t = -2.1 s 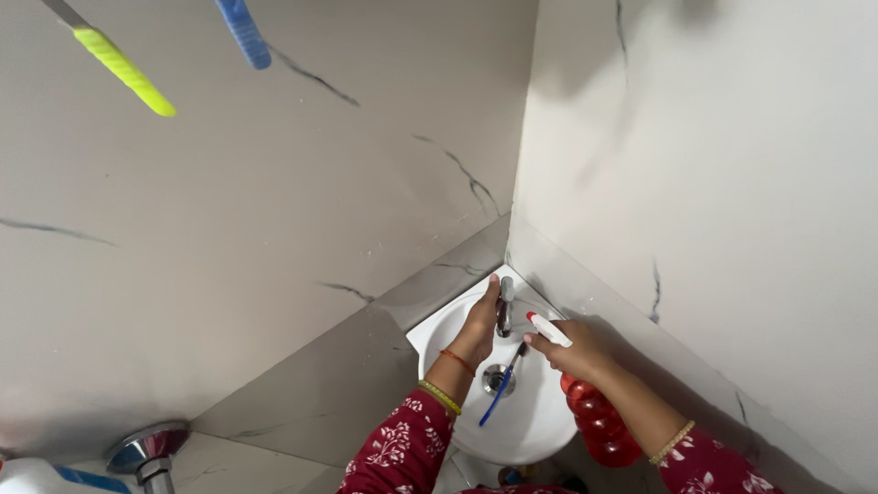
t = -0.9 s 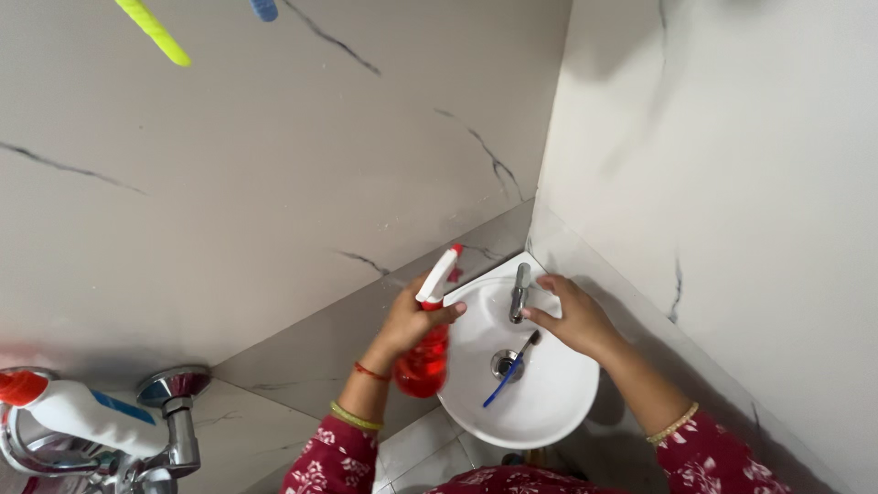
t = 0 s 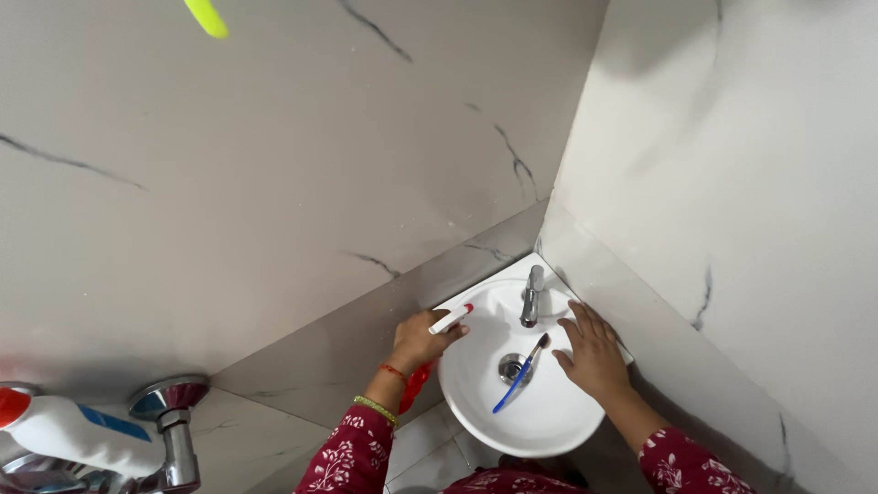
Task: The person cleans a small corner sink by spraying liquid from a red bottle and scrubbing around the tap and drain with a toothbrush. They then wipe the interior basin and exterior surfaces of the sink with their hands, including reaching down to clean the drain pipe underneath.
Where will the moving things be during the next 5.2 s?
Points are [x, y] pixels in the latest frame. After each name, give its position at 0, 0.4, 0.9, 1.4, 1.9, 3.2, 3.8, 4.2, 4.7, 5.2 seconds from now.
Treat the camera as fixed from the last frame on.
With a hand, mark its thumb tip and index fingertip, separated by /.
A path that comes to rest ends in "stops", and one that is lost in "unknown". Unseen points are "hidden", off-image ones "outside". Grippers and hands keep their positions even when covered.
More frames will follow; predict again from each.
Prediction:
red spray bottle with white trigger head: [424, 362] [420, 367] [415, 373] [412, 381] [418, 381] [746, 486] outside outside [618, 476] [617, 466]
left hand: [466, 329]/[455, 327] [465, 323]/[453, 333] [462, 331]/[446, 338] [462, 346]/[446, 348] [470, 344]/[457, 346] [555, 435]/[541, 401] [566, 449]/[563, 410] [569, 438]/[564, 422] [568, 455]/[556, 448] [579, 431]/[558, 432]
right hand: [556, 354]/[561, 322] [557, 353]/[562, 323] [553, 353]/[558, 324] [554, 353]/[559, 326] [520, 361]/[537, 319] [735, 448]/[733, 392] [690, 465]/[690, 420] [650, 460]/[643, 436] [613, 449]/[619, 413] [613, 435]/[611, 424]

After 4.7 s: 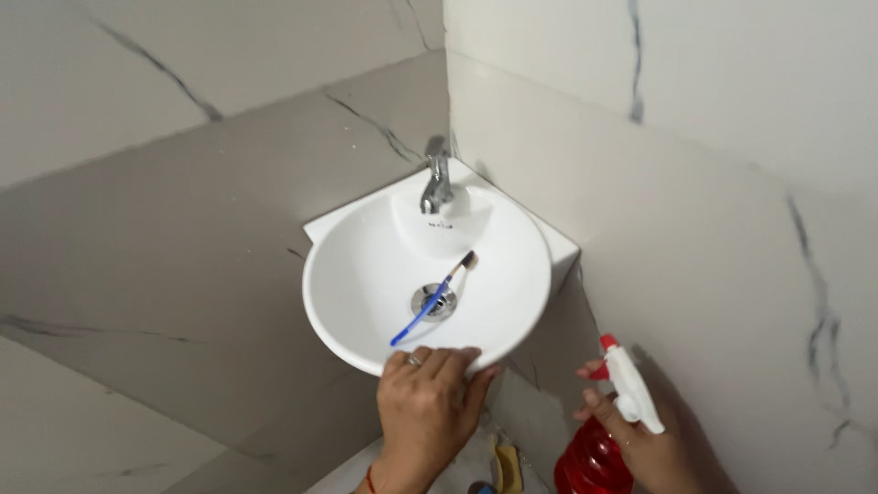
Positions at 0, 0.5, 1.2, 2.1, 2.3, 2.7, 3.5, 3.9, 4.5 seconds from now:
red spray bottle with white trigger head: [604, 436] [600, 419] [603, 442] [603, 437] [602, 436] [604, 432] [616, 404] [619, 388] [624, 404]
left hand: [492, 367]/[473, 358] [506, 325]/[471, 326] [518, 314]/[496, 306] [565, 285]/[530, 289] [564, 287]/[527, 291] [516, 307]/[546, 272] [560, 276]/[603, 240] [577, 261]/[609, 223] [564, 261]/[601, 227]
right hand: [589, 388]/[603, 343] [581, 357]/[585, 352] [575, 385]/[584, 386] [572, 386]/[575, 364] [566, 388]/[572, 374] [568, 379]/[573, 371] [589, 343]/[598, 339] [604, 325]/[607, 314] [597, 341]/[607, 336]

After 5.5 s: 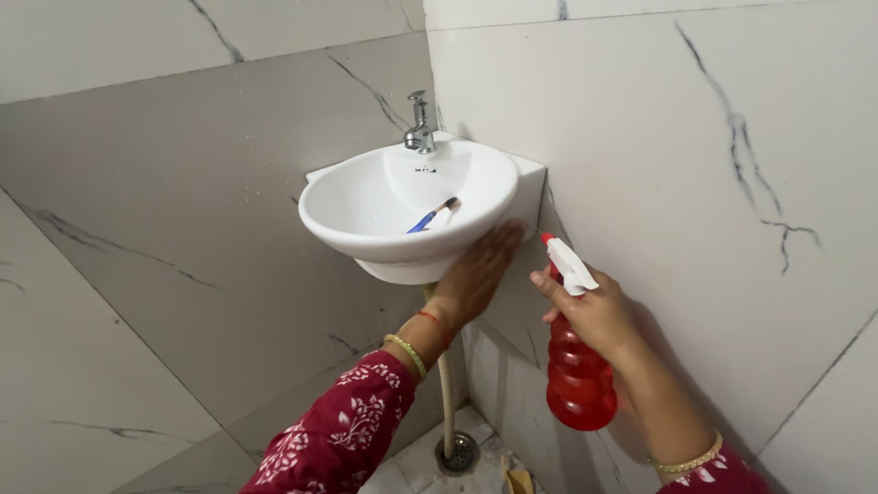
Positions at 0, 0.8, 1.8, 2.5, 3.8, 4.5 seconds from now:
red spray bottle with white trigger head: [578, 340] [545, 367] [502, 379] [493, 390] [526, 383] [472, 398]
left hand: [496, 270]/[523, 234] [438, 304]/[458, 270] [358, 309]/[344, 294] [404, 277]/[382, 248] [398, 274]/[373, 237] [421, 284]/[332, 266]
right hand: [533, 276]/[546, 284] [502, 317]/[509, 296] [471, 332]/[477, 320] [456, 340]/[464, 329] [491, 326]/[507, 328] [442, 365]/[442, 337]

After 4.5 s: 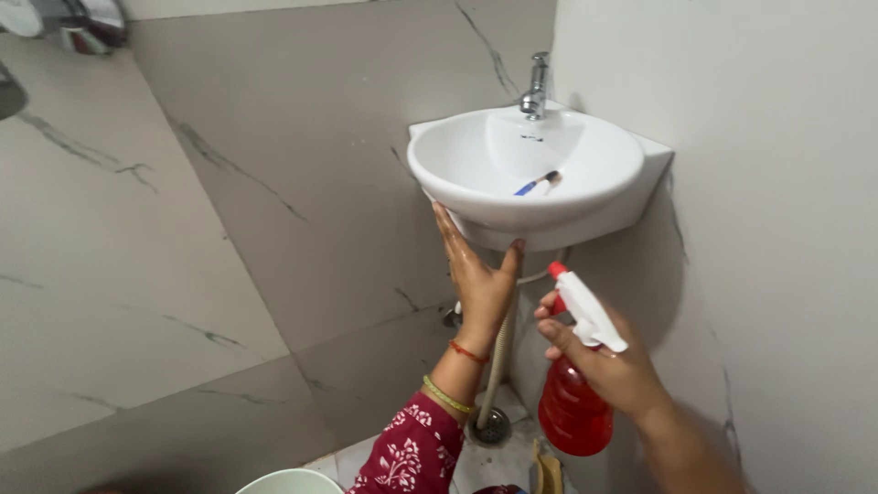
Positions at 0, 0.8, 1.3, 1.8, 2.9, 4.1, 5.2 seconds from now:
red spray bottle with white trigger head: [578, 366] [572, 339] [559, 354] [572, 355] [590, 374] [649, 351] [657, 341]
left hand: [524, 242]/[435, 206] [496, 231]/[429, 198] [483, 244]/[440, 213] [474, 254]/[445, 215] [514, 254]/[448, 221] [583, 260]/[614, 222] [558, 273]/[587, 246]
right hand: [550, 327]/[549, 300] [533, 302]/[539, 279] [510, 312]/[517, 297] [529, 314]/[535, 296] [560, 325]/[561, 309] [645, 277]/[638, 262] [638, 269]/[643, 276]

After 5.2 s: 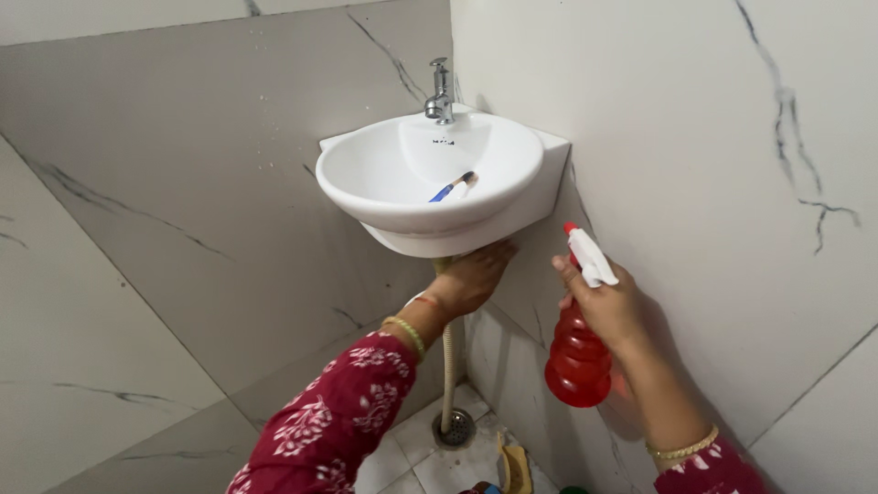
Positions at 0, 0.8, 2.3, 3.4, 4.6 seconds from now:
red spray bottle with white trigger head: [582, 324] [497, 340] [318, 350] [319, 320] [333, 323]
left hand: [495, 273]/[518, 244] [385, 282]/[378, 270] [323, 282]/[333, 279] [313, 253]/[326, 260] [327, 266]/[336, 267]
right hand: [555, 260]/[564, 266] [454, 304]/[459, 291] [349, 227]/[361, 205] [377, 226]/[396, 210] [365, 221]/[386, 206]

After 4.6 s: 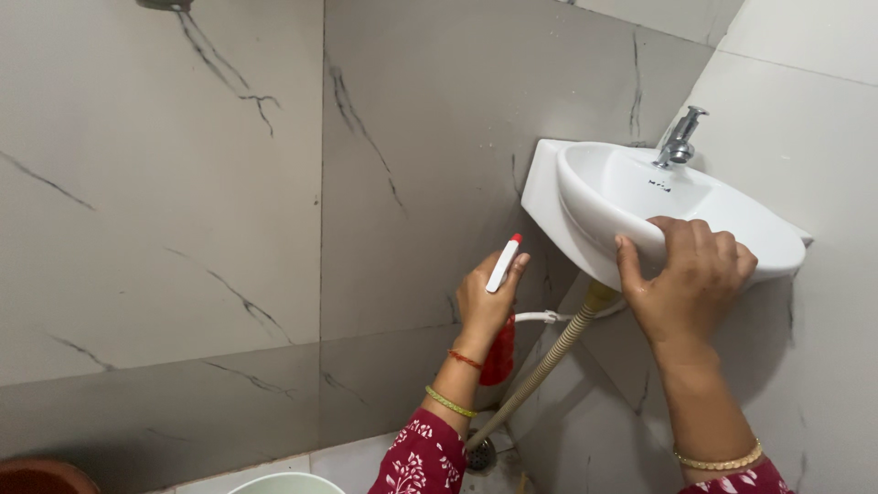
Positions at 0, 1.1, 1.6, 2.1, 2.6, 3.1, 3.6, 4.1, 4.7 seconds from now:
red spray bottle with white trigger head: [498, 316] [493, 338] [492, 338] [494, 317] [498, 344] [495, 350] [503, 353] [507, 347] [536, 366]
left hand: [526, 258]/[515, 259] [527, 279]/[513, 284] [526, 278]/[512, 284] [527, 253]/[512, 266] [531, 278]/[518, 285] [529, 288]/[517, 303] [536, 301]/[525, 297] [537, 288]/[526, 293] [574, 309]/[555, 297]
right hand: [622, 239]/[654, 234] [616, 239]/[646, 229] [613, 239]/[645, 230] [615, 239]/[648, 235] [615, 239]/[648, 234] [614, 238]/[647, 233] [614, 245]/[646, 229] [615, 260]/[653, 226] [617, 263]/[655, 231]

